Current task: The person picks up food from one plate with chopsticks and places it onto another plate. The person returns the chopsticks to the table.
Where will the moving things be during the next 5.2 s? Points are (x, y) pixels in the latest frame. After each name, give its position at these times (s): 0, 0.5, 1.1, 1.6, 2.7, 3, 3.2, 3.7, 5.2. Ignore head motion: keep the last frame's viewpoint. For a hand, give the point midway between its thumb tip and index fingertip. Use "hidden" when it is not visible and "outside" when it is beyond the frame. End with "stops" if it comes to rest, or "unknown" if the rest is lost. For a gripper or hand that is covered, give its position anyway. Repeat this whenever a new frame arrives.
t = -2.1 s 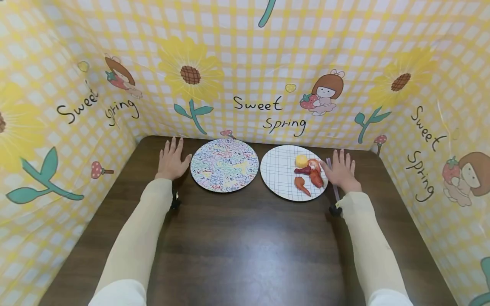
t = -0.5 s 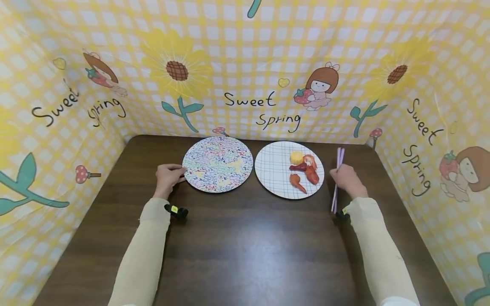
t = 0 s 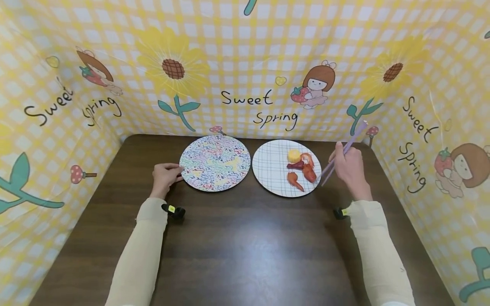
pair of lilac chopsticks: (343, 153) (329, 165) (321, 178) (314, 180) (313, 184) (313, 185) (313, 185) (307, 183) (274, 173)
tapered orange-brown toy chicken wing: (294, 180) (294, 180) (292, 179) (290, 177) (289, 179) (288, 179) (288, 176) (283, 168) (254, 161)
right hand: (325, 152) (304, 164) (301, 179) (293, 180) (292, 180) (292, 180) (292, 179) (286, 175) (257, 170)

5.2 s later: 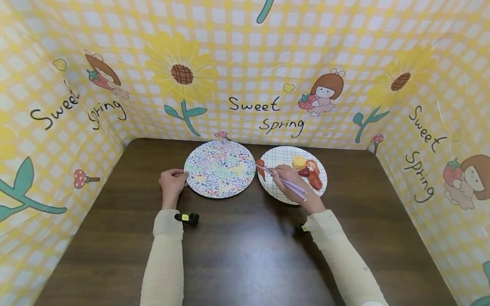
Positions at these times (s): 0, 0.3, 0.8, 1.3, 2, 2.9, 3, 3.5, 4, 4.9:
pair of lilac chopsticks: (282, 180) (274, 179) (263, 177) (259, 178) (262, 178) (290, 178) (295, 178) (312, 178) stops
tapered orange-brown toy chicken wing: (261, 167) (254, 167) (243, 169) (240, 171) (244, 172) stops
right hand: (264, 176) (255, 175) (246, 176) (243, 177) (248, 180) (271, 176) (277, 175) (293, 169) stops

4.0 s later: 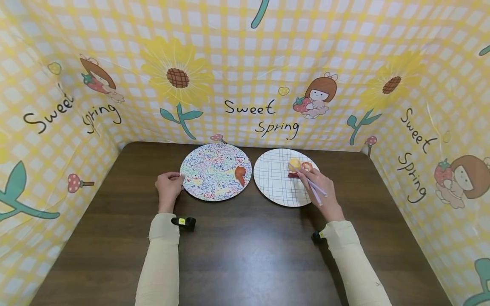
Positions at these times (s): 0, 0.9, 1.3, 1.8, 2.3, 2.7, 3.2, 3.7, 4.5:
pair of lilac chopsticks: (309, 183) (307, 180) (307, 180) (306, 182) (302, 183) (299, 184) (295, 184) (290, 186) (276, 188)
round yellow toy food: (295, 164) (295, 164) (295, 164) (293, 164) (288, 163) (283, 163) (278, 164) (271, 165) (256, 166)
right hand: (290, 172) (290, 175) (292, 177) (292, 179) (284, 176) (283, 179) (280, 180) (274, 182) (260, 183)

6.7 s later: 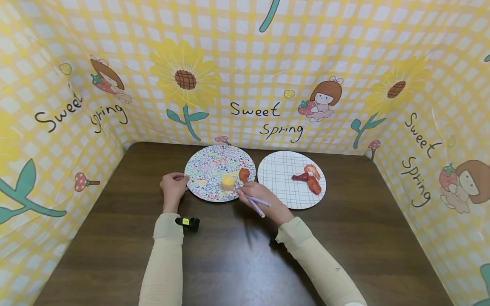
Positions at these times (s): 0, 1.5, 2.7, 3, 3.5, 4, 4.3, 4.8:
pair of lilac chopsticks: (249, 197) (298, 194) (317, 176) (314, 176) (318, 171) (321, 167) (317, 168) (314, 168)
right hand: (231, 194) (277, 189) (299, 178) (295, 174) (300, 176) (300, 172) (297, 172) (293, 169)

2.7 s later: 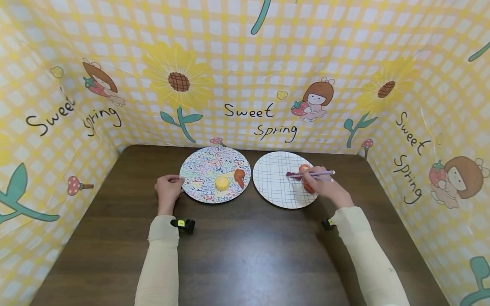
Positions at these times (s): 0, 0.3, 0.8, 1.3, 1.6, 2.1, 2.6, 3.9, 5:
pair of lilac chopsticks: (312, 175) (309, 176) (312, 171) (315, 167) (311, 167) (308, 168) (306, 168) (315, 162) (312, 165)
right hand: (294, 178) (289, 174) (295, 175) (294, 172) (292, 172) (288, 169) (288, 172) (291, 165) (289, 163)

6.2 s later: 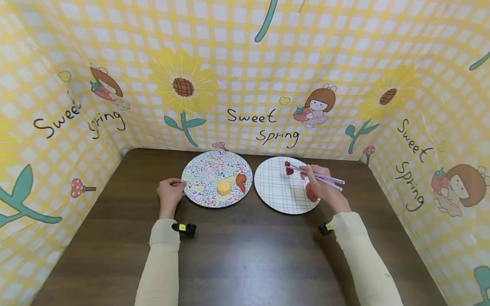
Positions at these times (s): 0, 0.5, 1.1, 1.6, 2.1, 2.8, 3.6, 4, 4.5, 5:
pair of lilac chopsticks: (315, 175) (311, 179) (300, 181) (287, 177) (267, 177) (250, 187) (292, 179) (333, 190) (347, 200) (347, 199)
dark red toy drumstick: (289, 169) (283, 164) (273, 163) (260, 163) (244, 166) (231, 172) stops
right hand: (294, 170) (289, 168) (277, 170) (264, 169) (246, 172) (229, 182) (270, 176) (308, 186) (323, 194) (321, 191)

